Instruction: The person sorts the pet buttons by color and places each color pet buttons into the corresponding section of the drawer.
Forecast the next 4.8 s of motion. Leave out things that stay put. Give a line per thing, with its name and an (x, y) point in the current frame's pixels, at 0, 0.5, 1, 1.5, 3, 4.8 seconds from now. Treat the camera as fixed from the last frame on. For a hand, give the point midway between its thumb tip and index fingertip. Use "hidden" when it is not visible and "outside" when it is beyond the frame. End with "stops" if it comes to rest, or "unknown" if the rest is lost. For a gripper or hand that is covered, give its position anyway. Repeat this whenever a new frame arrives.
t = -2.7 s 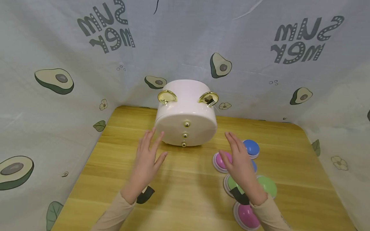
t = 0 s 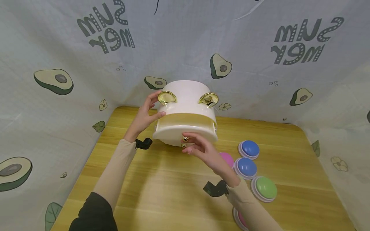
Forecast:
white arched drawer with gold knob: (185, 131) (184, 138) (184, 142) stops
pink pet button: (240, 219) (240, 219) (240, 219) (240, 219) (240, 219) (259, 211)
right hand: (192, 143) (191, 155) (191, 164) (191, 164) (266, 180) (270, 209)

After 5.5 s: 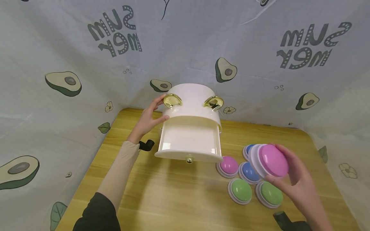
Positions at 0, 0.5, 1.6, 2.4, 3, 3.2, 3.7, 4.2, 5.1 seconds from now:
pink pet button: (270, 161) (221, 137) (181, 132) (176, 140) stops
right hand: (278, 162) (228, 137) (185, 133) (182, 134) (190, 132) (203, 131) (243, 139) (243, 157) (236, 165)

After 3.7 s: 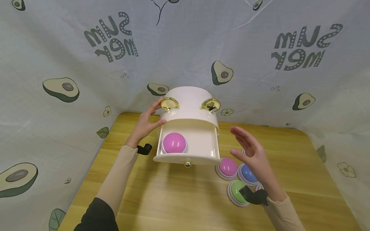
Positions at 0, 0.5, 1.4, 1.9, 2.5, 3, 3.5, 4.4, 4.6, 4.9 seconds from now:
pink pet button: (227, 168) (227, 168) (227, 167) (226, 167) (232, 159) (240, 148) (231, 135) (201, 136) (199, 137) (198, 141)
right hand: (239, 140) (241, 158) (234, 166) (233, 166) (240, 158) (251, 147) (243, 135) (211, 135) stops

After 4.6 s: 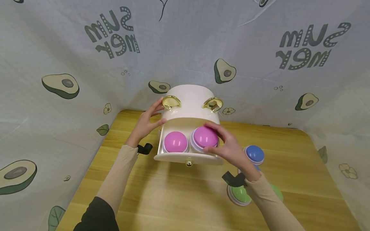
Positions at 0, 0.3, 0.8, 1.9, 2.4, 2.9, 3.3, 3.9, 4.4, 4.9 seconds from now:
white arched drawer with gold knob: (189, 153) (189, 153) (189, 153) (189, 153) (187, 151) (188, 141) (189, 132) (190, 127) stops
right hand: (211, 137) (211, 137) (217, 137) (198, 174) (196, 168) (196, 155) (196, 144) (196, 134) (200, 136) (205, 142)

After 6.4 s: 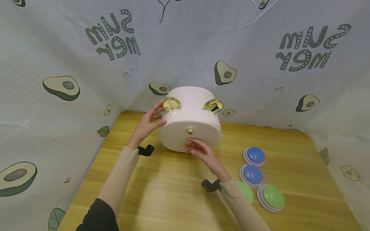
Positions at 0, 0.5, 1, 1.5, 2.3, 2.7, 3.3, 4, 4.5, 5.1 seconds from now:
white rectangular drawer with gold knob: (189, 141) (189, 143) (190, 149) (189, 154) stops
right hand: (195, 146) (195, 153) (195, 166) (194, 177) (194, 182) (197, 186) (233, 180) (254, 186) (248, 191) (250, 188)

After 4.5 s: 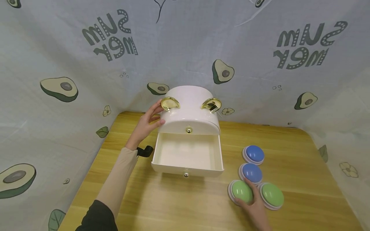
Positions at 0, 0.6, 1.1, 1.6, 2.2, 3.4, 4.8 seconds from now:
green pet button: (241, 192) (241, 188) (246, 166) (214, 148) (178, 145) (169, 154) (170, 155)
right hand: (248, 190) (249, 186) (256, 164) (224, 146) (183, 144) (172, 146) (286, 160)

